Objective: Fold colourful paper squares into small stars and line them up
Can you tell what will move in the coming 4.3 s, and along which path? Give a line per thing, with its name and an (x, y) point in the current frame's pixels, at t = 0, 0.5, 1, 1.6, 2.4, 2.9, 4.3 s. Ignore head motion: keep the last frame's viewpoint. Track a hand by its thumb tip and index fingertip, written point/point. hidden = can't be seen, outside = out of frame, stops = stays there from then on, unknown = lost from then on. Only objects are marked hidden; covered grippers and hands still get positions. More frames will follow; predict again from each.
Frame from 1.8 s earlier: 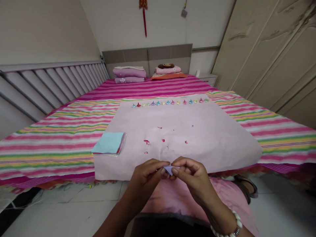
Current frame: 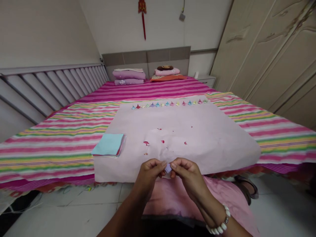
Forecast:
small lavender paper star: (168, 169) (167, 157) (169, 149) (163, 138) stops
left hand: (167, 162)/(164, 170) (163, 151)/(166, 160) (166, 150)/(168, 148) (162, 136)/(165, 136) (162, 138)/(164, 138) (161, 138)/(163, 137) (156, 138)/(159, 136)
right hand: (171, 164)/(171, 170) (171, 153)/(171, 156) (169, 143)/(170, 149) (164, 134)/(163, 134) (164, 137)/(163, 138) (165, 137)/(163, 138) (168, 138)/(166, 138)

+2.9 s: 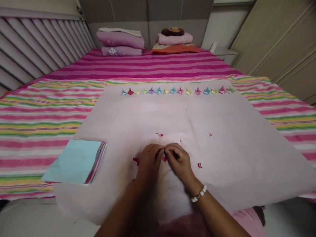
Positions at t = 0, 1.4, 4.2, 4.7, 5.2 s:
small lavender paper star: (164, 154) (162, 151) (116, 93) stops
left hand: (161, 151)/(165, 149) (153, 150)/(157, 146) (115, 92)/(112, 91) (83, 117)/(87, 116) (82, 173)/(86, 165)

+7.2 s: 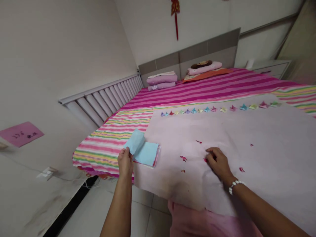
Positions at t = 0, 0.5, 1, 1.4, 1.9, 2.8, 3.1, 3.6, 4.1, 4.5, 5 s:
light blue paper square: (135, 142) (166, 151) (222, 189) (237, 201) (239, 200) (229, 186) (227, 196) (234, 187) (215, 189) (235, 217) (234, 190)
left hand: (129, 145)/(128, 151) (150, 147)/(150, 148) (220, 212)/(232, 219) (218, 198)/(204, 170) (223, 191)/(210, 169) (211, 188)/(208, 174) (210, 187)/(210, 184) (204, 188)/(214, 170) (212, 180)/(216, 180) (236, 201)/(235, 205) (228, 202)/(226, 185)
right hand: (208, 154)/(206, 152) (206, 150)/(204, 154) (256, 171)/(216, 167) (252, 184)/(238, 177) (256, 204)/(241, 186) (251, 207)/(244, 184) (250, 198)/(249, 198) (254, 188)/(249, 187) (237, 195)/(234, 190) (240, 197)/(235, 192) (252, 192)/(254, 196)

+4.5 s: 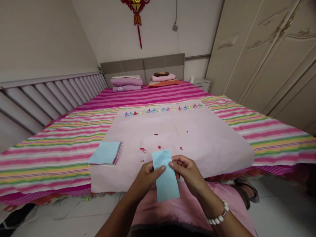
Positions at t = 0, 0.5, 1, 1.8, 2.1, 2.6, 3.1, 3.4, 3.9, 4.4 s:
light blue paper square: (165, 175) (167, 159) (165, 163) (156, 159) (158, 159) (161, 160) (166, 167) (170, 173) (170, 179) (171, 172)
left hand: (167, 165)/(169, 170) (163, 167)/(165, 159) (158, 158)/(162, 158) (158, 159)/(161, 153) (161, 162)/(167, 158) (167, 166)/(170, 163) (165, 165)/(163, 167) (169, 170)/(169, 169) (167, 169)/(169, 164) (166, 171)/(166, 174)
right hand: (170, 162)/(170, 162) (176, 157)/(179, 161) (176, 157)/(178, 161) (176, 173)/(168, 162) (170, 173)/(166, 171) (169, 166)/(172, 167) (168, 169)/(168, 167) (172, 164)/(172, 163) (175, 167)/(175, 163) (174, 160)/(179, 171)

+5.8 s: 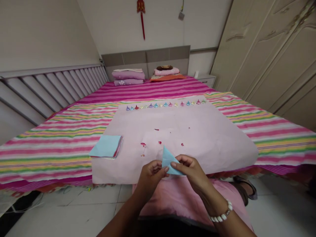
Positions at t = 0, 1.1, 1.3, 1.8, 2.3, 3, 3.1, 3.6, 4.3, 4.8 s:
light blue paper square: (170, 163) (170, 165) (171, 170) (172, 173) (172, 171) (168, 173) (168, 175) (169, 171) (171, 169) (168, 163)
left hand: (170, 167)/(168, 167) (166, 166)/(164, 174) (164, 166)/(162, 174) (165, 170)/(163, 177) (166, 168)/(164, 175) (170, 169)/(170, 169) (169, 170)/(169, 164) stops
right hand: (171, 163)/(172, 164) (169, 164)/(174, 169) (177, 155)/(174, 169) (173, 159)/(174, 169) (172, 166)/(171, 165) (169, 167)/(164, 167) (171, 167)/(165, 166) (176, 166)/(171, 160) (173, 163)/(175, 148) (169, 166)/(172, 169)

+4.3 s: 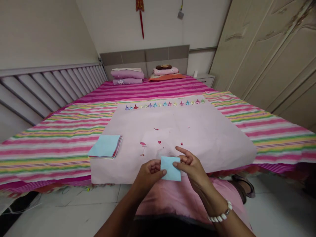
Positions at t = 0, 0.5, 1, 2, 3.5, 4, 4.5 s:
light blue paper square: (170, 169) (167, 162) (167, 163) (167, 163) (165, 168) (168, 169) (168, 166)
left hand: (168, 170)/(167, 164) (168, 168)/(167, 163) (163, 166)/(160, 159) (161, 165)/(157, 153) (164, 169)/(160, 157) (163, 168)/(159, 154) (165, 171)/(165, 170)
right hand: (173, 162)/(175, 148) (169, 165)/(171, 168) (168, 166)/(171, 168) (168, 166)/(171, 168) (166, 169)/(168, 170) (166, 168)/(166, 171) (167, 167)/(171, 151)

